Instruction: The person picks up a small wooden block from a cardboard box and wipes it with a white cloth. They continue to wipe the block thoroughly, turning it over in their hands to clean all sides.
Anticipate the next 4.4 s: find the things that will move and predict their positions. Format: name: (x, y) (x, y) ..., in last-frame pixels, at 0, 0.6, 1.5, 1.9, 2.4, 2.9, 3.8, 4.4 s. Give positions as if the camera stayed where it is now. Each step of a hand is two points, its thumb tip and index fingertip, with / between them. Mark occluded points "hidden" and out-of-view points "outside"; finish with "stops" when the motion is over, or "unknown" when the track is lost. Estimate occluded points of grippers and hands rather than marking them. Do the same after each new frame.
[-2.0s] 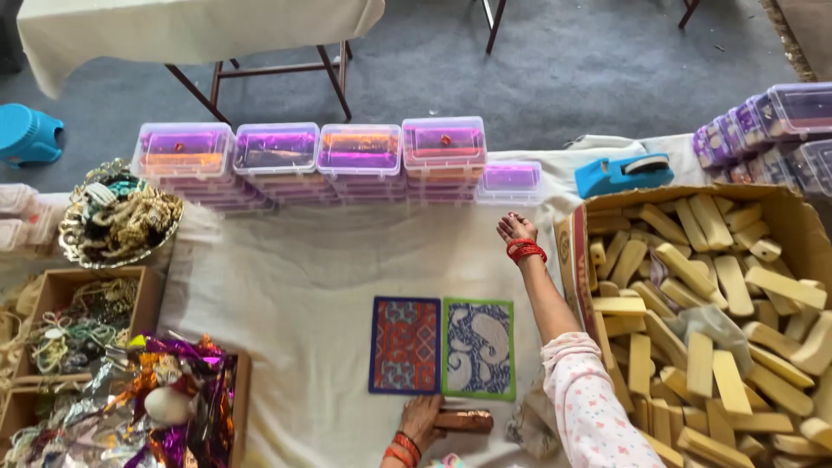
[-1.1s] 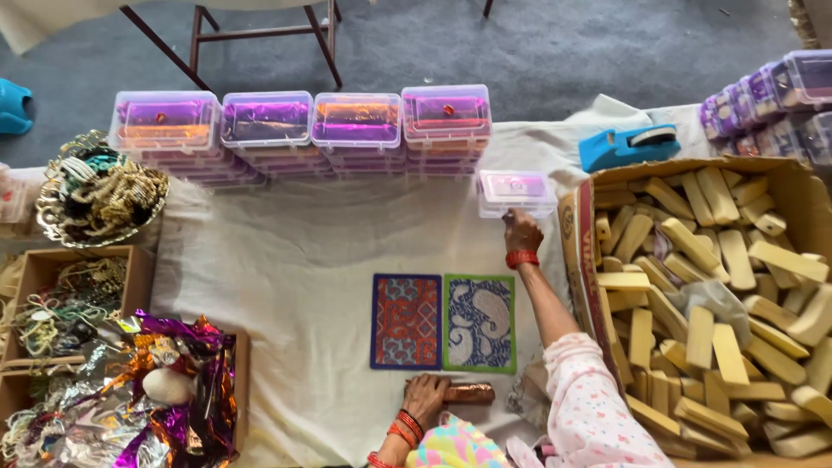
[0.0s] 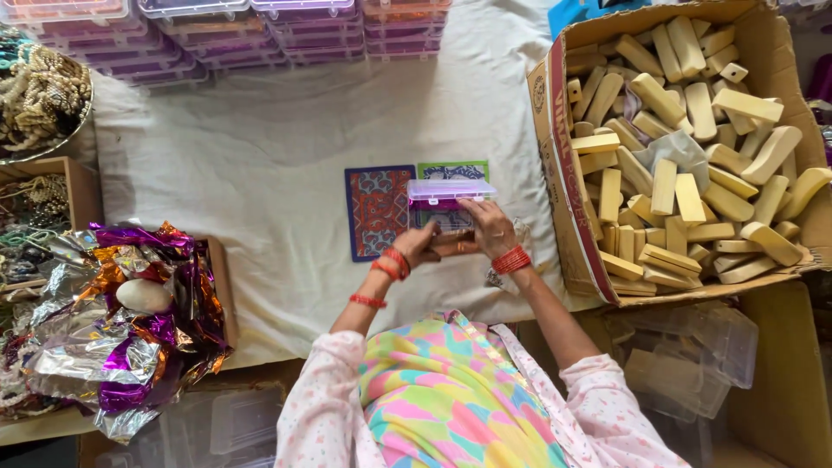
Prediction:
copper foil-wrapped block: (454, 243) (425, 231) (443, 220) (442, 222) hidden hidden hidden hidden
left hand: (440, 258)/(437, 231) (438, 228)/(442, 215) (425, 217)/(425, 211) (420, 222)/(427, 212) (416, 227)/(426, 220) (419, 228)/(426, 223) (409, 244)/(389, 220) (393, 235)/(370, 216)
right hand: (473, 213)/(460, 196) (452, 235)/(441, 213) (448, 227)/(444, 215) (453, 228)/(443, 215) (448, 219)/(435, 205) (463, 224)/(453, 214) (457, 240)/(465, 221) (483, 225)/(484, 216)

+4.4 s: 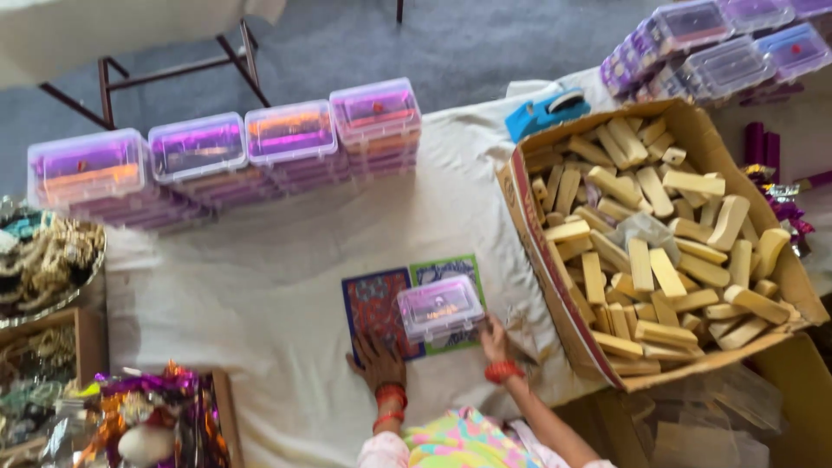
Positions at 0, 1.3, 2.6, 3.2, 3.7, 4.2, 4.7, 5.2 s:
clear plastic box with purple contents: (441, 308) (457, 138) (399, 106) (399, 106) (418, 96) (430, 89) (427, 82) (490, 199)
left hand: (394, 344)/(370, 328) (392, 339)/(368, 326) (384, 312)/(357, 303) (380, 294)/(358, 279) (390, 312)/(368, 295) stops
right hand: (480, 318)/(479, 309) (493, 158)/(494, 154) (405, 267)/(396, 240) (441, 219)/(421, 208) (451, 150)/(437, 132) (461, 150)/(454, 139) (459, 154)/(454, 142) (440, 170)/(437, 141)

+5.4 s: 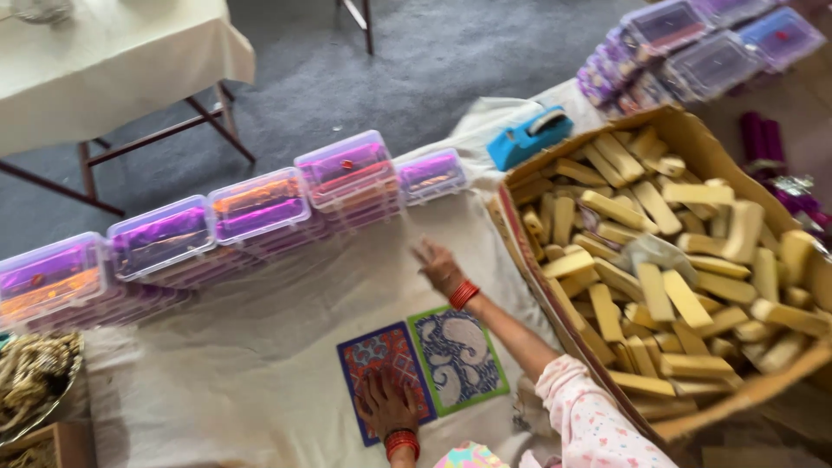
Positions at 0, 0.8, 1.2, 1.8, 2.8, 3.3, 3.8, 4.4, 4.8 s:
small wooden block: hidden hidden hidden hidden (494, 431) (483, 414) stops
small wooden block: (607, 315) (607, 315) (607, 315) (645, 343) (487, 414) (493, 405) stops
white patterned cloth: (530, 406) (530, 406) (530, 406) (530, 406) (530, 406) (549, 402) (535, 385) (458, 441) (437, 422)
left hand: (406, 384)/(381, 368) (406, 426)/(375, 411) (403, 443)/(396, 432) (405, 454)/(402, 444) (411, 458)/(409, 450) (418, 459)/(416, 451) (473, 448)/(474, 434) (438, 454)/(461, 433) (463, 461)/(442, 424)
right hand: (419, 273)/(410, 246) (618, 367)/(620, 323) (612, 364)/(625, 318) (646, 374)/(632, 344) (496, 422)/(480, 394) (548, 400)/(561, 365) (548, 388)/(550, 372) (476, 451)/(468, 427) outside/(461, 442)

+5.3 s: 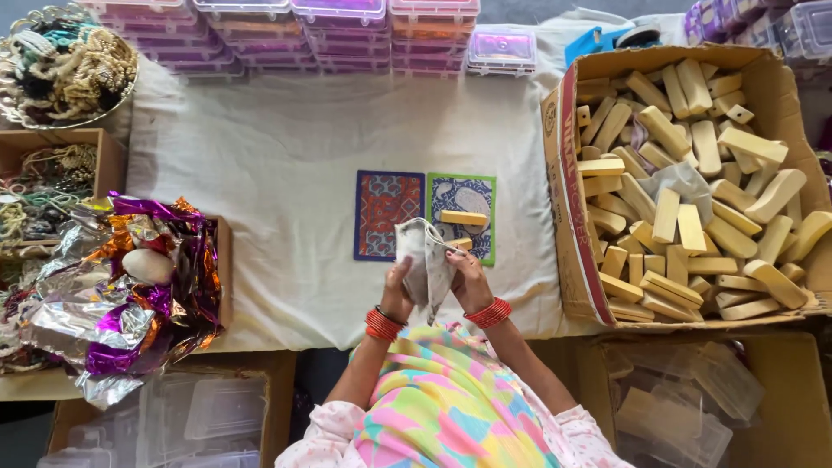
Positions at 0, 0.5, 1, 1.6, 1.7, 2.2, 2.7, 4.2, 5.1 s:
small wooden block: (455, 246) hidden hidden (446, 246) (446, 246) (456, 217) (451, 205) (425, 256) (442, 215)
white patterned cloth: (424, 264) (441, 252) (441, 247) (394, 250) (397, 247) (415, 240) (431, 246) (410, 225) (426, 233)
left hand: (409, 258)/(424, 252) (435, 269)/(426, 228) (436, 272)/(433, 233) (387, 253)/(397, 239) (384, 248)/(399, 234) (405, 238)/(423, 229) (428, 243)/(447, 227) (390, 222)/(420, 212) (421, 237)/(449, 226)
right hand: (451, 255)/(444, 251) (463, 248)/(458, 242) (452, 249)/(447, 248) (456, 238)/(456, 230) (448, 252)/(444, 241) (454, 231)/(466, 200) (447, 220)/(463, 185) (428, 278)/(436, 244) (450, 236)/(449, 205)

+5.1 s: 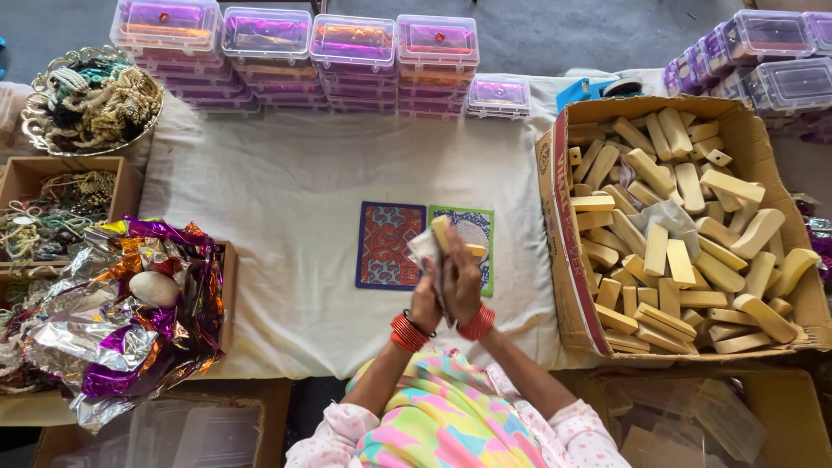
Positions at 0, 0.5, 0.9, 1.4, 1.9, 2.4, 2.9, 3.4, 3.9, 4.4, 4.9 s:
small wooden block: (445, 238) (455, 222) (440, 245) (438, 266) (434, 274) (434, 268) (444, 247) (458, 228) (466, 224) (448, 242) (431, 270)
white patterned cloth: (428, 257) (441, 265) (419, 245) (419, 245) (412, 244) (412, 240) (421, 252) (437, 268) (445, 273) (427, 258) (409, 242)
left hand: (423, 260)/(450, 251) (436, 264)/(456, 249) (415, 253)/(442, 241) (406, 252)/(438, 248) (400, 253)/(431, 245) (401, 249)/(438, 247) (414, 256)/(444, 249) (429, 265)/(453, 254) (440, 271)/(460, 261) (425, 262)/(447, 253) (398, 249)/(426, 241)
right hand: (451, 258)/(451, 228) (457, 248)/(459, 217) (442, 268)/(443, 242) (438, 293)/(436, 270) (433, 301)/(432, 272) (438, 292)/(450, 260) (448, 272)/(458, 237) (459, 253)/(469, 216) (465, 250)/(478, 215) (450, 268)/(461, 236) (434, 297)/(441, 266)

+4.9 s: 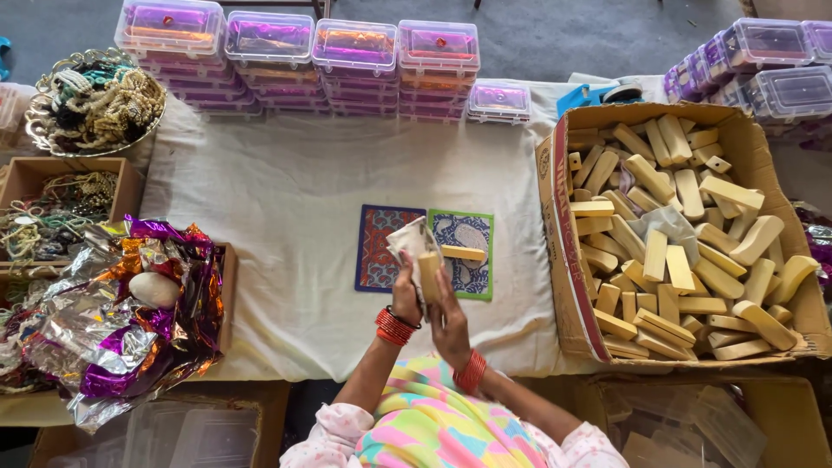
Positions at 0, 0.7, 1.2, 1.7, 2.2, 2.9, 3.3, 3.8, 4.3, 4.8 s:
small wooden block: (430, 276) (441, 245) (434, 261) (424, 288) (429, 276) (425, 286) (449, 242) (453, 235) (435, 244) (422, 280)
white patterned cloth: (410, 247) (425, 264) (420, 247) (412, 251) (411, 247) (409, 250) (427, 264) (436, 276) (420, 261) (415, 250)
left hand: (398, 254)/(426, 246) (422, 267)/(443, 255) (411, 263)/(438, 252) (395, 253)/(423, 245) (397, 254)/(427, 248) (390, 249)/(419, 239) (418, 265)/(446, 257) (426, 274)/(452, 264) (416, 265)/(441, 257) (397, 258)/(425, 252)
right hand: (433, 302)/(440, 271) (451, 269)/(456, 242) (438, 289)/(440, 262) (428, 311)/(433, 280) (431, 298)/(441, 268) (426, 309)/(433, 277) (453, 262)/(462, 231) (455, 253)/(465, 223) (438, 266)/(449, 235) (426, 305)/(431, 274)

